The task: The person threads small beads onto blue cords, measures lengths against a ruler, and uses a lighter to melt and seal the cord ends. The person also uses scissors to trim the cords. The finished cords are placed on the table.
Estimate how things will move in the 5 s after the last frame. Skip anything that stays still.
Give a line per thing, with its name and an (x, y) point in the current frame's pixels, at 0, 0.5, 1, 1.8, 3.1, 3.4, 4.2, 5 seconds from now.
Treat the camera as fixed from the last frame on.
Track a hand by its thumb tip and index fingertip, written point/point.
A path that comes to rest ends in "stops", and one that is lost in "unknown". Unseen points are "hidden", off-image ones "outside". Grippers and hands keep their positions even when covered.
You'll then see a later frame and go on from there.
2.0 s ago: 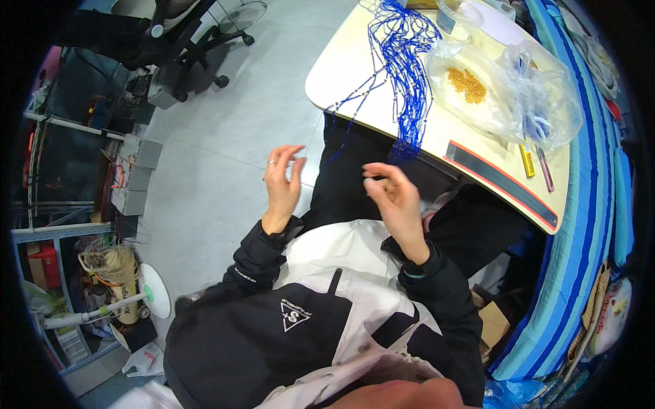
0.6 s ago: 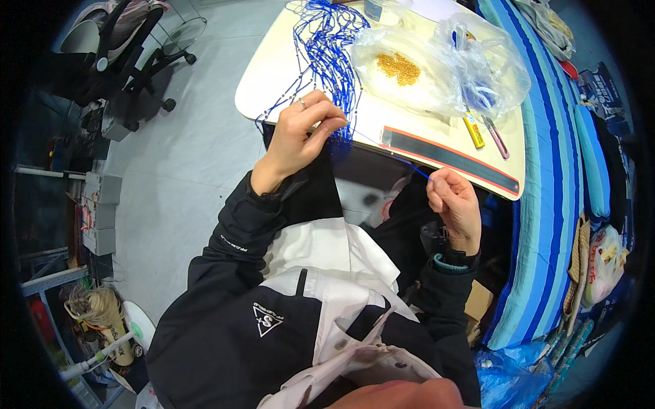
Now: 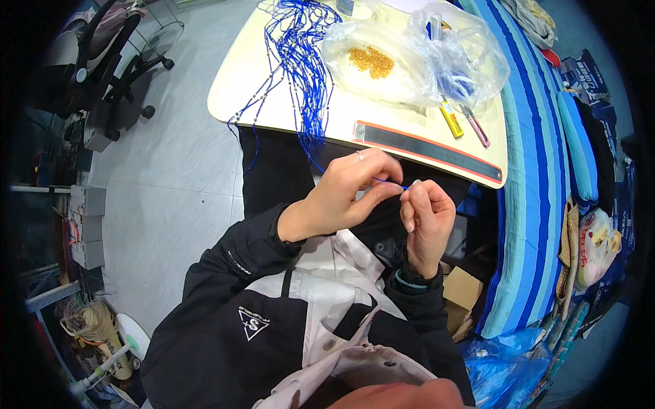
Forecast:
blue beaded cord: (381, 181) (393, 191) (382, 179) (408, 194) (402, 198) (400, 203) (398, 208) (395, 198)
left hand: (393, 187)/(398, 178) (378, 188)/(374, 187) (353, 171)/(365, 161) (404, 188)/(406, 168) (397, 210)/(393, 205) (388, 206)/(385, 200) (384, 207)/(388, 198) (382, 194)/(385, 185)
right hand: (415, 183)/(402, 198) (410, 305)/(404, 248) (437, 203)/(435, 213) (415, 193)/(409, 203) (395, 200)/(402, 197) (387, 205)/(401, 208) (381, 215)/(405, 212) (432, 205)/(408, 188)

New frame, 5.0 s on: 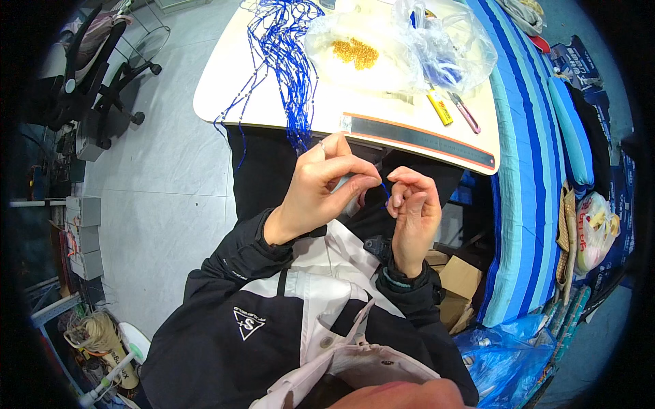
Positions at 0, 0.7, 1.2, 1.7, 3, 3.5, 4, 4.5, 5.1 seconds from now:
blue beaded cord: (385, 188) (394, 196) (386, 190) (388, 197) (381, 193) (380, 190) (376, 191) (376, 186) (361, 139)
left hand: (371, 184)/(373, 175) (376, 206)/(385, 199) (374, 196)/(375, 186) (374, 199)/(375, 190) (372, 190)/(367, 185) (370, 187)/(365, 182) (370, 186)/(363, 180) (372, 183)/(367, 173) (321, 135)/(331, 124)
right hand: (423, 193)/(398, 178) (411, 188)/(401, 192) (379, 191)/(385, 188) (373, 199)/(392, 201) (375, 198)/(384, 196) (400, 194)/(393, 191) (376, 195)/(381, 193) (377, 192)/(381, 183) (440, 160)/(441, 158)

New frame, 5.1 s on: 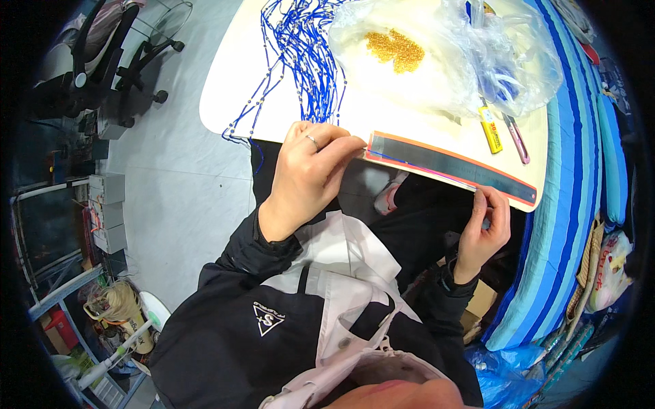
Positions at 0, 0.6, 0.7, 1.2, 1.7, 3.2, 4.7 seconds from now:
blue beaded cord: (394, 161) (394, 160) (395, 161) (393, 159) (393, 156) (381, 186) (380, 180)
left hand: (346, 153)/(359, 145) (353, 154)/(356, 150) (351, 153)/(356, 148) (346, 151)/(351, 149) (356, 154)/(359, 137) (416, 229)/(428, 221) (399, 227)/(430, 221)
right hand: (479, 192)/(481, 189) (476, 188)/(483, 181) (479, 188)/(484, 179) (496, 192)/(501, 186) (479, 186)/(485, 184) (433, 229)/(441, 222) (430, 229)/(438, 227)

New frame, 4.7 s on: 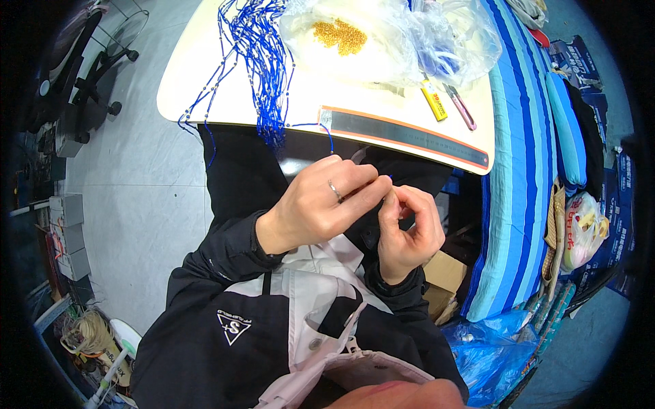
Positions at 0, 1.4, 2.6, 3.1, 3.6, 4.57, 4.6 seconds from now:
left hand: (355, 193)/(386, 178) (368, 182)/(370, 178) (371, 185)/(371, 178) (371, 189)/(373, 180) (369, 188)/(373, 180) (370, 197)/(386, 180) (366, 195)/(380, 179)
right hand: (387, 193)/(394, 188) (384, 194)/(391, 189) (381, 195)/(386, 188) (389, 192)/(393, 188) (390, 190)/(395, 183) (403, 190)/(405, 186) (413, 187)/(415, 185)

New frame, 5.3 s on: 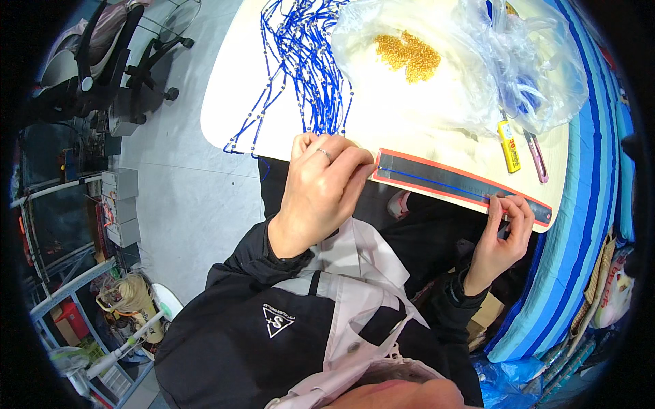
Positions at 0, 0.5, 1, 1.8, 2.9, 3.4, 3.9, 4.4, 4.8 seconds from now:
blue beaded cord: (394, 173) (395, 171) (389, 166) (395, 167) (392, 165) (393, 179) (385, 199) (363, 206) (401, 191)
left hand: (363, 167)/(365, 162) (363, 167)/(363, 164) (357, 164)/(359, 163) (357, 163)/(356, 162) (359, 166)/(360, 149) (443, 236)/(449, 226) (428, 244)/(420, 247) (422, 254)/(405, 259) (368, 190)/(370, 183)
right hand: (496, 197)/(501, 202) (494, 197)/(501, 200) (510, 205)/(515, 205) (500, 202)/(505, 202) (498, 201)/(502, 201) (459, 230)/(469, 225) (437, 244)/(446, 239) (452, 245)/(457, 238) (505, 230)/(502, 223)

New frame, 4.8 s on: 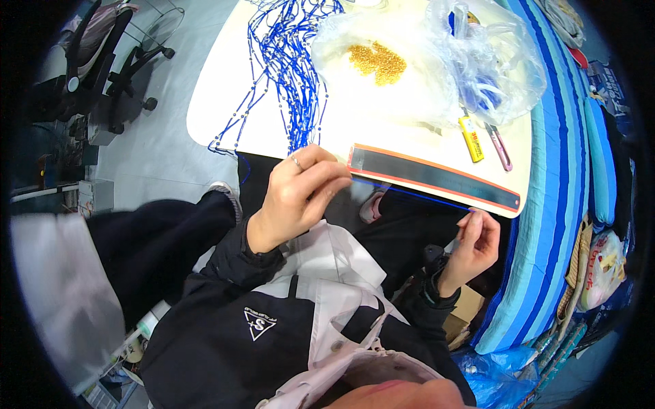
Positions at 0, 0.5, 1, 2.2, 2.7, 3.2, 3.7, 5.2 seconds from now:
blue beaded cord: (374, 184) (365, 170) (364, 170) (379, 171) (366, 186) (350, 199) (348, 201) (333, 178)
pink thread snips: (499, 148) (499, 148) (499, 148) (499, 148) (496, 148) (424, 243) (421, 245) (502, 174)
yellow lighter: (471, 138) (471, 138) (471, 138) (471, 138) (471, 138) (471, 138) (471, 138) (473, 202)
left hand: (343, 182)/(344, 174) (337, 167)/(341, 162) (336, 164)/(340, 160) (430, 214)/(435, 207) (415, 220)/(418, 216) (402, 238)/(407, 234) (400, 240)/(406, 237) (385, 229)/(394, 231)
right hand: (475, 215)/(471, 210) (468, 200)/(471, 199) (473, 196)/(473, 195) (450, 209)/(458, 206) (506, 157)/(510, 150) (439, 261)/(416, 230) (414, 252)/(420, 235) (458, 192)/(462, 177)

